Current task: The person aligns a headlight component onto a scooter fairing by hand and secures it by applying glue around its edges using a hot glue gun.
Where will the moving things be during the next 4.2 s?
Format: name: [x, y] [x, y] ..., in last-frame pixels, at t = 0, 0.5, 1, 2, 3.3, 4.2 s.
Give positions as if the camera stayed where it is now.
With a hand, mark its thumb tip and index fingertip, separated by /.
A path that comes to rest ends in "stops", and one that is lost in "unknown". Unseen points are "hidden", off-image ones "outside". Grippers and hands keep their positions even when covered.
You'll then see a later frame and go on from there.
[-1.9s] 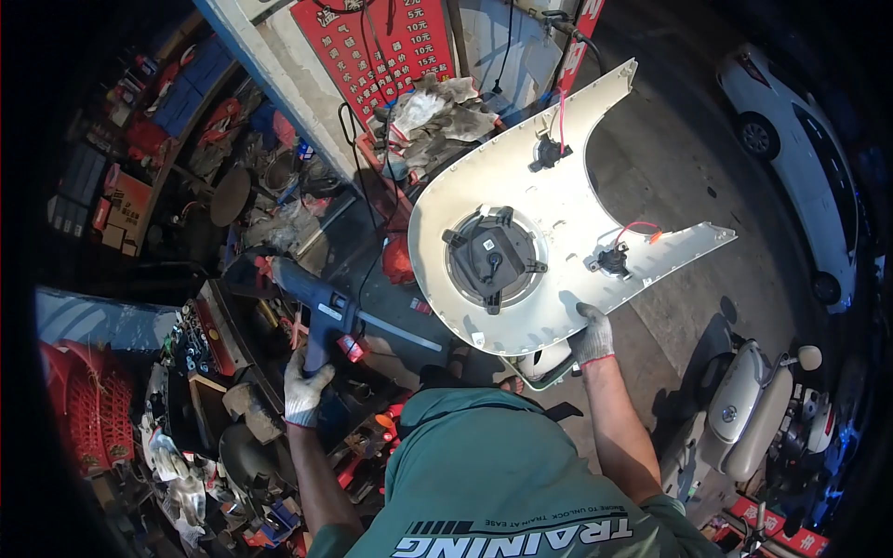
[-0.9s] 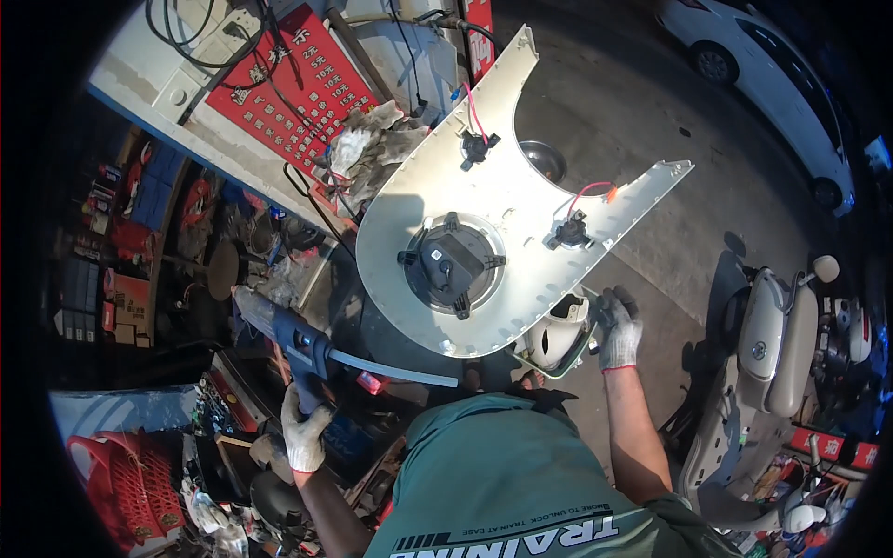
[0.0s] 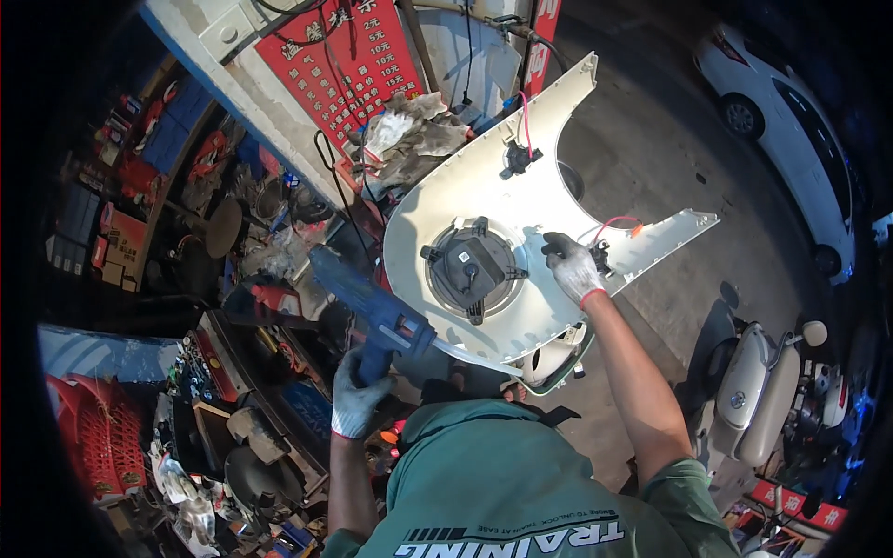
blue hot glue gun: [374, 308] [395, 301] [454, 268] [593, 286] [507, 243] [511, 248]
white scooter fairing with headlight: [519, 223] [524, 217] [499, 231] [499, 231] [480, 231] [487, 226]
left hand: [392, 381]/[376, 351] [400, 376]/[383, 346] [460, 371]/[432, 335] [544, 403]/[536, 352] [426, 302]/[433, 299] [430, 308]/[433, 322]
right hand: [553, 256]/[548, 238] [526, 239]/[519, 214] [544, 331]/[532, 298] [598, 344]/[585, 308] [497, 279]/[488, 249] [502, 280]/[492, 255]

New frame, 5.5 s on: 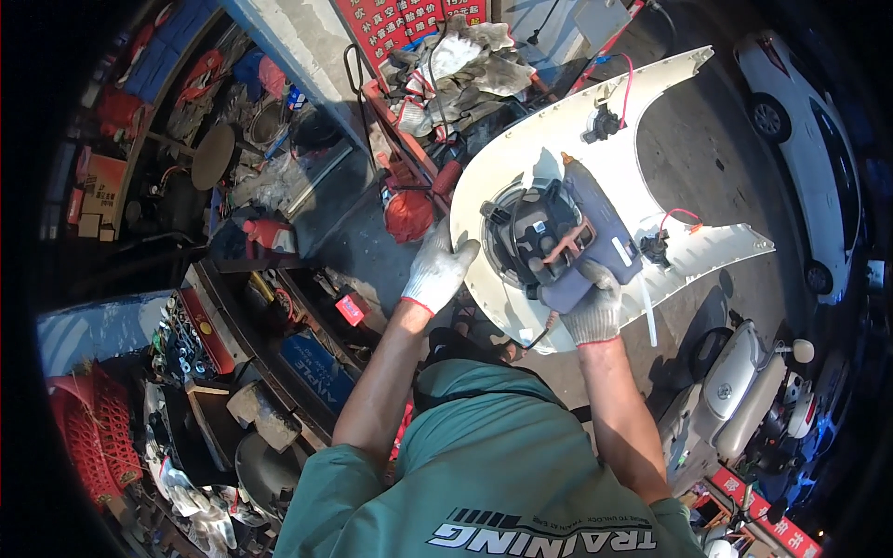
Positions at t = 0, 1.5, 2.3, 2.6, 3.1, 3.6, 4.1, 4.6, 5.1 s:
blue hot glue gun: [600, 233] [640, 321] [672, 356] [673, 361] [666, 350] [677, 361] [672, 361] [676, 371] [660, 348]
white scooter fairing with headlight: [579, 199] [654, 239] [710, 326] [708, 317] [716, 318] stops
left hand: [476, 243]/[459, 217] [516, 297]/[518, 288] [621, 364]/[623, 344] [611, 360]/[612, 341] [602, 356]/[601, 335] [597, 356]/[600, 334] [598, 359]/[604, 340] [603, 362]/[608, 345] [584, 364]/[602, 340]
right hand: [590, 266]/[570, 231] [622, 367]/[611, 347] [636, 378]/[633, 373] [638, 385]/[633, 376] [631, 375]/[626, 368] [644, 384]/[637, 377] [638, 381]/[634, 374] [648, 391]/[641, 380] [653, 391]/[644, 384]

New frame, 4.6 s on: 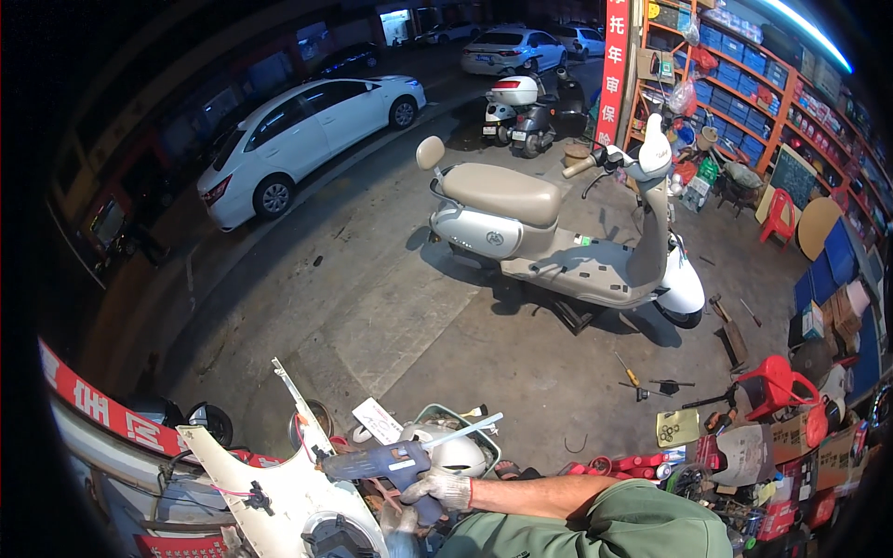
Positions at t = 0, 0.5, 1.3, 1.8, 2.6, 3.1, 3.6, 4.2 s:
blue hot glue gun: [386, 462] [387, 459] [351, 478] [361, 452] [339, 411] [358, 402] [350, 417] [368, 394]
white and beige scooter handlebar: [649, 156] [649, 156] [649, 156] [649, 156] [659, 148] [661, 141] stops
left hand: [411, 505]/[404, 493] [424, 510]/[408, 491] [398, 516]/[372, 504] [398, 507]/[375, 499] [413, 465]/[401, 454] [407, 449]/[381, 439] [410, 452]/[381, 447] [423, 426]/[390, 420]
right hand: [403, 491]/[398, 496] [401, 490]/[398, 497] [548, 346]/[540, 344] [576, 201]/[574, 201] [655, 195]/[649, 199] [713, 172]/[709, 172] [701, 181]/[697, 181] [626, 327]/[621, 330]

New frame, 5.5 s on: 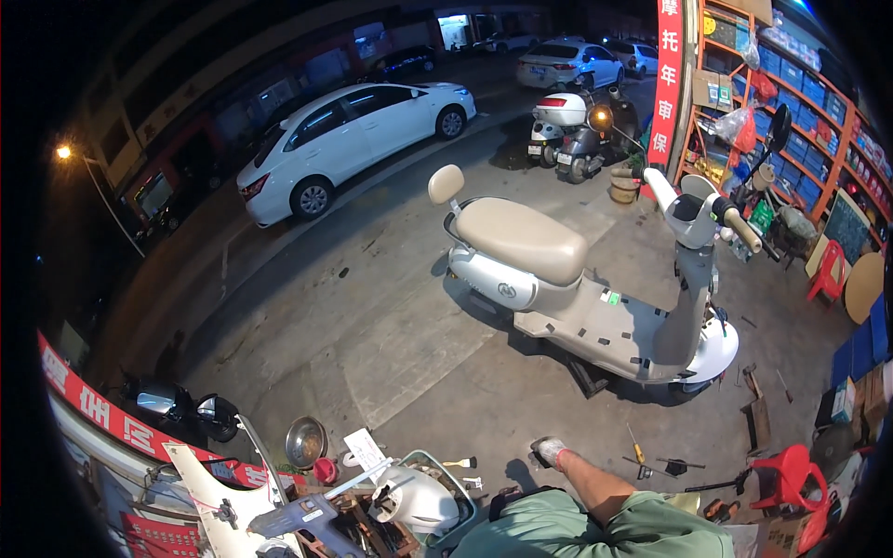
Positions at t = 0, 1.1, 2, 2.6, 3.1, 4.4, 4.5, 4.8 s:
blue hot glue gun: [300, 516] hidden [313, 499] [307, 518] [298, 526] [253, 551] stops
white scooter fairing with headlight: [248, 527] [248, 527] [248, 527] [248, 527] [248, 527] [260, 544] [262, 541] [270, 535]
right hand: [529, 449]/[528, 454] [551, 465]/[559, 466] [405, 506]/[396, 501] [338, 532]/[335, 530] [316, 542]/[312, 525] outside/[267, 554] outside/[261, 557] outside

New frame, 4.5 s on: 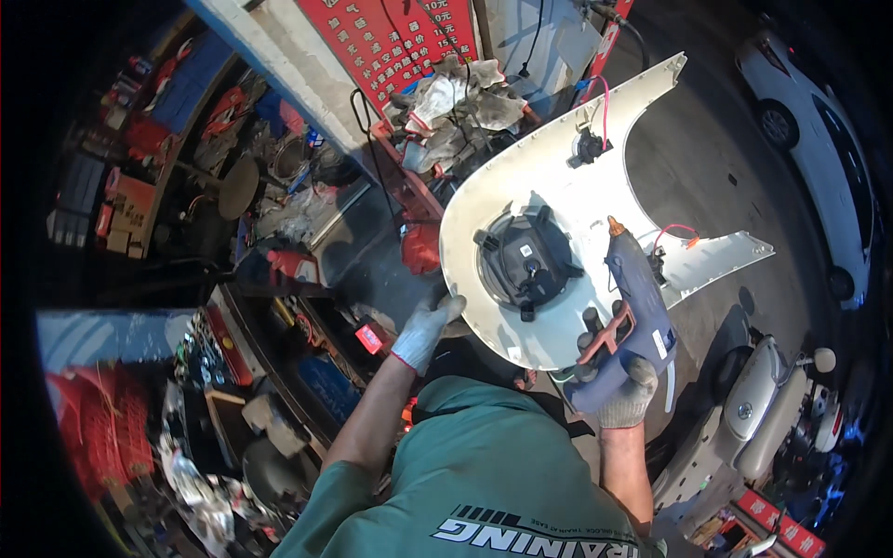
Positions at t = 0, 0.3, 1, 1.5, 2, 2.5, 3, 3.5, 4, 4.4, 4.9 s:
blue hot glue gun: [640, 301] [607, 264] [596, 271] [595, 273] [596, 270] [594, 269] [588, 269] [597, 273] [626, 353] [606, 388] [602, 384]
left hand: [461, 297]/[456, 285] [479, 307]/[479, 298] [479, 327]/[490, 314] [483, 324]/[496, 313] [488, 323]/[501, 313] [487, 324]/[499, 315] [487, 316]/[496, 317] [486, 312]/[494, 312] [481, 311]/[490, 318] stops
right hand: [641, 362]/[622, 303] [595, 320]/[586, 272] [575, 304]/[581, 272] [569, 302]/[575, 275] [572, 303]/[573, 280] [571, 305]/[576, 279] [565, 297]/[569, 270] [572, 307]/[575, 274] [600, 408]/[600, 358] [584, 443]/[590, 410] [586, 441]/[597, 405]

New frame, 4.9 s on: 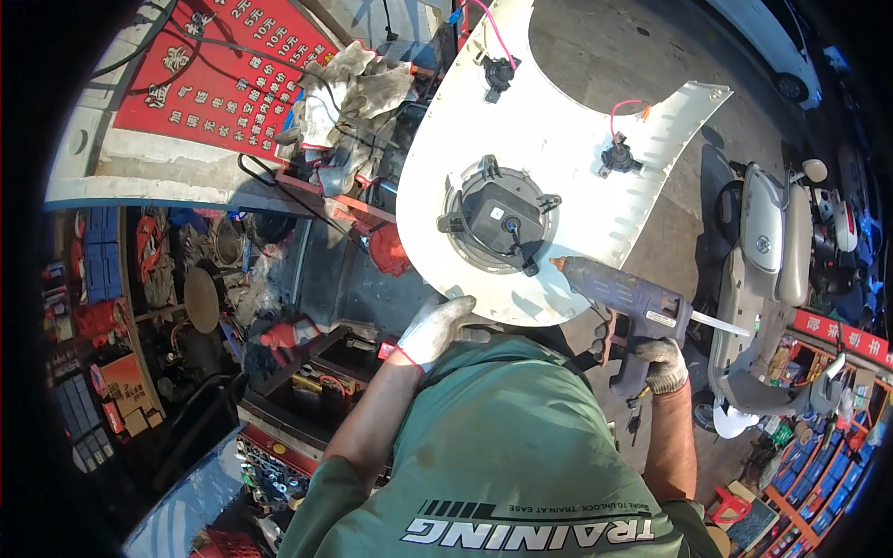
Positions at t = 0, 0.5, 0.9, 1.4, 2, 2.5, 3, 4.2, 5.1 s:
blue hot glue gun: [628, 297] [626, 299] [623, 299] [625, 299] [618, 311] [623, 311] [629, 310] [631, 302] [607, 298]
white scooter fairing with headlight: [534, 162] [534, 165] [533, 165] [539, 163] [538, 160] [533, 159] [532, 164] [552, 164] [529, 170]
left hand: [474, 298]/[487, 294] [473, 297]/[482, 289] [473, 299]/[483, 287] [473, 330]/[480, 311] [491, 299]/[483, 269] [479, 297]/[475, 263] [511, 298]/[509, 274] [467, 270]/[479, 248] [468, 297]/[464, 284]
right hand: [640, 359]/[633, 319] [638, 357]/[626, 317] [636, 357]/[625, 323] [636, 359]/[627, 336] [619, 371]/[614, 352] [626, 372]/[619, 341] [630, 370]/[625, 325] [630, 359]/[625, 320] [619, 352]/[608, 318]

